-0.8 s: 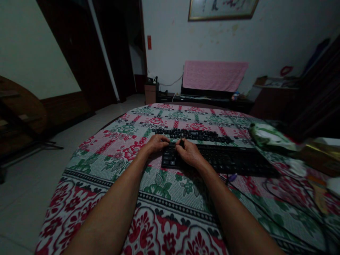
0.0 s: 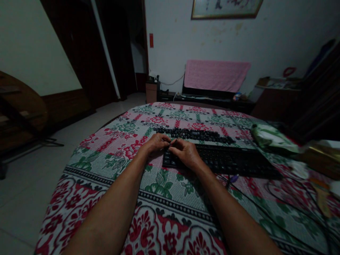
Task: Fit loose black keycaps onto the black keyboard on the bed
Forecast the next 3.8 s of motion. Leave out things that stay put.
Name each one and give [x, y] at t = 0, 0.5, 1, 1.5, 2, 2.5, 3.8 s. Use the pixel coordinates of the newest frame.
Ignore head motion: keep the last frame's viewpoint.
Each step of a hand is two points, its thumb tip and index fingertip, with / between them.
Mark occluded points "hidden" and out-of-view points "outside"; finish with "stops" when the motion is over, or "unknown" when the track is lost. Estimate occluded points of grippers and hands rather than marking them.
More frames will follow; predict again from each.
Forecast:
black keycap: [171, 145] [171, 144] [170, 144] [171, 144] hidden hidden [177, 141]
right hand: [170, 148]/[170, 145] [171, 148]/[169, 145] [171, 147]/[171, 146] [171, 148]/[170, 147] [168, 151]/[168, 150] [169, 149]/[170, 148] [180, 140]/[180, 138]

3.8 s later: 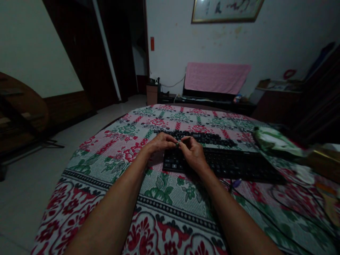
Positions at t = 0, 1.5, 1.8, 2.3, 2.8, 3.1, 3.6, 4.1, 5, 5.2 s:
black keycap: [177, 144] [166, 137] [167, 136] hidden hidden hidden hidden hidden hidden hidden
black keycap: hidden hidden hidden [166, 136] [171, 145] [171, 147] [170, 149] [172, 146] hidden hidden
left hand: [175, 146]/[178, 144] [166, 139]/[167, 138] [166, 138]/[168, 135] [165, 138]/[167, 133] [169, 147]/[172, 144] [169, 147]/[172, 145] [170, 146]/[172, 145] [170, 146]/[172, 145] [165, 154]/[167, 157] [165, 153]/[167, 156]
right hand: [180, 143]/[181, 141] [181, 146]/[181, 144] [181, 146]/[181, 144] [181, 146]/[181, 144] [180, 147]/[180, 145] [172, 155]/[172, 153] [171, 158]/[169, 156] [175, 150]/[175, 148] [180, 147]/[180, 146] [180, 147]/[180, 146]

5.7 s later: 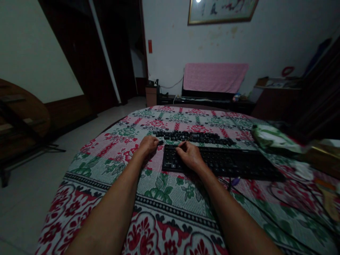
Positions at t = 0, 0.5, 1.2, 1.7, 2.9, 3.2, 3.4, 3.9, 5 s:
black keycap: [160, 142] [160, 142] [160, 142] [160, 142] [160, 138] [163, 139] [172, 146] [174, 147] hidden
left hand: [158, 142]/[159, 146] [159, 145]/[158, 141] [160, 142]/[159, 142] [158, 140]/[159, 140] [157, 140]/[159, 137] [161, 140]/[163, 137] [170, 145]/[171, 145] [173, 146]/[173, 145] [182, 149]/[179, 153]
right hand: [178, 148]/[178, 147] [178, 148]/[178, 147] [178, 148]/[178, 147] [178, 148]/[178, 147] [178, 148]/[178, 148] [178, 148]/[178, 147] [178, 148]/[178, 147] [180, 152]/[180, 149] [181, 155]/[179, 143]

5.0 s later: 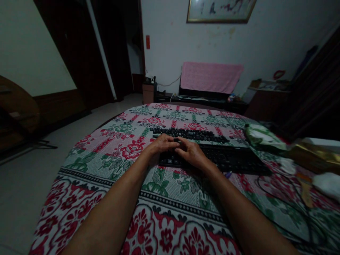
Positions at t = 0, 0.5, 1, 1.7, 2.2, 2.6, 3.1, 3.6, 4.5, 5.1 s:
black keyboard: [210, 158] [210, 158] [206, 157] [202, 156] [198, 155] stops
left hand: [179, 145]/[175, 148] [175, 144]/[171, 146] [169, 146]/[167, 146] [159, 138]/[159, 137] [157, 137]/[156, 137] [158, 136]/[157, 136] [159, 141]/[158, 140] [162, 145]/[163, 143] [157, 141]/[158, 143] [159, 143]/[159, 146]
right hand: [177, 150]/[176, 140] [190, 173]/[185, 149] [184, 169]/[180, 148] [178, 167]/[174, 150] [173, 165]/[170, 153] [170, 163]/[169, 152] stops

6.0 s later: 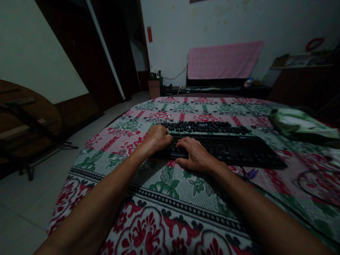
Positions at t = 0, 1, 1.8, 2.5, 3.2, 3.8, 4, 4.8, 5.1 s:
left hand: [168, 137]/[168, 141] [167, 130]/[167, 132] [178, 133]/[177, 135] [177, 131]/[175, 133] [164, 118]/[163, 122] stops
right hand: [179, 160]/[176, 148] [175, 153]/[175, 144] [178, 147]/[178, 147] [185, 140]/[182, 137] [186, 136]/[182, 137] [172, 128]/[171, 129] stops

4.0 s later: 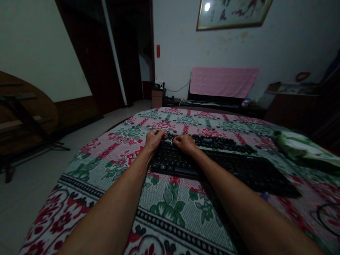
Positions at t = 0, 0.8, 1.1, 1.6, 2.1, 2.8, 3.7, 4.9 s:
black keycap: hidden [166, 136] [167, 136] [168, 135] [177, 147] [177, 157] hidden hidden
left hand: [166, 130]/[165, 132] [167, 130]/[166, 133] [168, 131]/[167, 134] [169, 131]/[168, 133] [181, 143]/[178, 146] [181, 155]/[180, 156] [176, 155]/[177, 157] [175, 154]/[174, 156]
right hand: [175, 141]/[173, 142] [175, 141]/[174, 142] [175, 141]/[175, 142] [176, 140]/[174, 141] [188, 153]/[185, 150] [187, 156]/[185, 154] [185, 181]/[180, 158] [182, 181]/[181, 158]

